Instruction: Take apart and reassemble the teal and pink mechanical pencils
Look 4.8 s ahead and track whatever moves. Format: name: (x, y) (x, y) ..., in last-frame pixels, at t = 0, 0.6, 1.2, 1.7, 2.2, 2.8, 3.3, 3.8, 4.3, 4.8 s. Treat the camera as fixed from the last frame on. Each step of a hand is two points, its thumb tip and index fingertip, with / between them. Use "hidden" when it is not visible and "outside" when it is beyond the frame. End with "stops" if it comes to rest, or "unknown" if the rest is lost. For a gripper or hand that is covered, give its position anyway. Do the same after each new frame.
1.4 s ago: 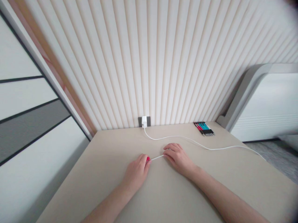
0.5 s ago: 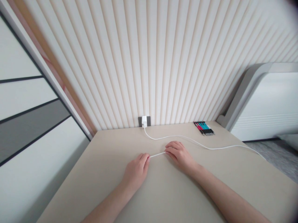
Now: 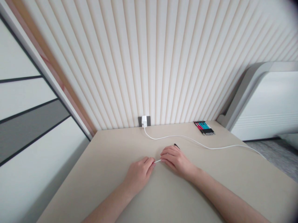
pink mechanical pencil (barrel): hidden hidden hidden hidden hidden hidden (152, 161) (148, 158) (149, 154) (149, 153)
thin white refill tube: (157, 161) (158, 164) (158, 163) (158, 161) (154, 157) (156, 158) (156, 160) (158, 156) (160, 153) (161, 152)
small metal spring: hidden (168, 147) (168, 148) (168, 149) (162, 153) (161, 156) (162, 158) (163, 156) (165, 152) (165, 152)
left hand: (153, 164)/(154, 166) (154, 166)/(154, 169) (153, 165)/(153, 170) (153, 163)/(154, 166) (150, 160)/(150, 162) (151, 161)/(151, 164) (151, 164)/(157, 157) (150, 160)/(148, 158) (149, 156)/(149, 154) (148, 154)/(147, 150)
right hand: (163, 161)/(161, 162) (161, 165)/(161, 167) (171, 150)/(171, 154) (168, 150)/(170, 154) (167, 154)/(164, 155) (166, 156)/(164, 157) (165, 159)/(162, 159) (167, 156)/(165, 158) (168, 152)/(167, 154) (168, 152)/(167, 154)

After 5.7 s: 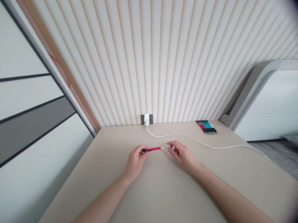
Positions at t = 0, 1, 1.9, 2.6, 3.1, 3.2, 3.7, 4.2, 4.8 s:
black pencil grip section: hidden (175, 140) (172, 143) (178, 137) (175, 140) (174, 140) (169, 145) (166, 148) (167, 149)
small metal spring: (167, 147) (165, 144) (165, 143) (164, 142) (165, 145) (165, 145) hidden hidden hidden
right hand: (170, 150)/(167, 146) (177, 141)/(172, 139) (175, 145)/(169, 142) (178, 139)/(175, 137) (176, 139)/(176, 136) (176, 140)/(177, 138) (171, 145)/(174, 144) (168, 149)/(169, 149) (169, 151)/(170, 150)

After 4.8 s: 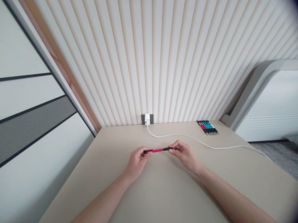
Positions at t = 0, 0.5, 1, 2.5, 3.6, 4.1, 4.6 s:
right hand: (169, 151)/(171, 150) (171, 145)/(168, 148) (173, 143)/(170, 154) (170, 150)/(168, 151) (176, 145)/(174, 145) (171, 145)/(170, 144) (170, 147)/(169, 146)

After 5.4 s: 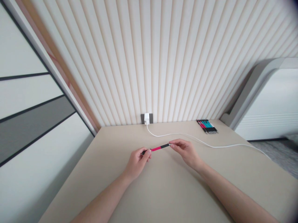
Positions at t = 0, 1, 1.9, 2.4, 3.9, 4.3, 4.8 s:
black pencil grip section: (164, 146) (165, 148) (165, 148) (166, 148) (166, 147) (167, 146) (167, 156)
left hand: (150, 151)/(151, 157) (151, 152)/(151, 154) (151, 152)/(152, 151) (151, 153)/(152, 152) (147, 148)/(147, 145) (145, 146)/(149, 146) (151, 150)/(148, 139)
right hand: (171, 146)/(169, 144) (170, 148)/(168, 141) (170, 146)/(169, 151) (171, 146)/(171, 153) (170, 146)/(171, 154) (171, 145)/(170, 151) (163, 157)/(160, 157)

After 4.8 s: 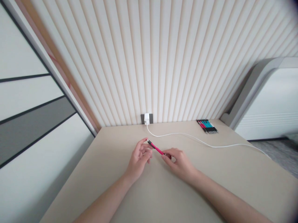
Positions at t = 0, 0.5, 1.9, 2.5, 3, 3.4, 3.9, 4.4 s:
pink mechanical pencil (barrel): (157, 149) (154, 154) (157, 162) (156, 162) (156, 162) (154, 154) (153, 150) (201, 125)
black pencil grip section: (167, 156) (160, 169) (157, 176) (157, 175) (156, 176) (158, 166) (162, 157) hidden
silver cone pencil tip: hidden hidden (157, 184) (157, 184) (156, 184) (161, 172) hidden hidden
left hand: (151, 150)/(148, 139) (157, 157)/(147, 139) (160, 161)/(158, 147) (160, 160)/(156, 145) (160, 160)/(157, 147) (156, 154)/(148, 140) (153, 152)/(143, 138) (161, 160)/(162, 162)
right hand: (163, 157)/(161, 157) (158, 165)/(155, 166) (163, 159)/(157, 159) (163, 160)/(157, 161) (163, 160)/(157, 162) (160, 163)/(155, 158) (163, 160)/(159, 158) (204, 131)/(203, 132)

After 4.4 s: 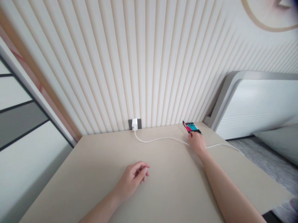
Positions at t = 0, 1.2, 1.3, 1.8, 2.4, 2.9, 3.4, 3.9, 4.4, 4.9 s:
right hand: (190, 134)/(189, 135) (192, 134)/(190, 135) (191, 133)/(190, 135) (195, 133)/(197, 134) (195, 134)/(197, 135) (195, 134)/(197, 134) (194, 134)/(193, 135) (193, 133)/(193, 133) (190, 133)/(190, 131) (192, 134)/(191, 134)

